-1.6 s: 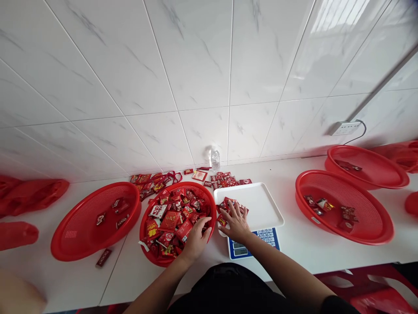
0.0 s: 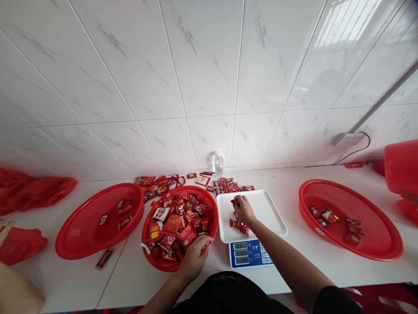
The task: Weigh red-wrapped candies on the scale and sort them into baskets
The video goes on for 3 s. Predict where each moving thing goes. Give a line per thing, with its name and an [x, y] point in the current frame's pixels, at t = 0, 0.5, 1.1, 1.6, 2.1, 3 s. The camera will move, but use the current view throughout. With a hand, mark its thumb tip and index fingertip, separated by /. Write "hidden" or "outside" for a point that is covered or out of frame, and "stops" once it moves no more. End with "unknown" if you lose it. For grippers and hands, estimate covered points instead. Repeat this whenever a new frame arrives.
handful of red-wrapped candies: [240, 227] [237, 221] [237, 216] [245, 207] [235, 223] [221, 222]
left hand: [209, 246]/[214, 241] [214, 244]/[218, 240] [217, 246]/[221, 244] [226, 242]/[227, 241] [225, 212]/[236, 220] [209, 217]/[223, 218]
right hand: [238, 206]/[232, 202] [229, 227]/[232, 212] [235, 220]/[230, 214] [240, 209]/[237, 203] [225, 230]/[221, 221] [230, 213]/[230, 203]

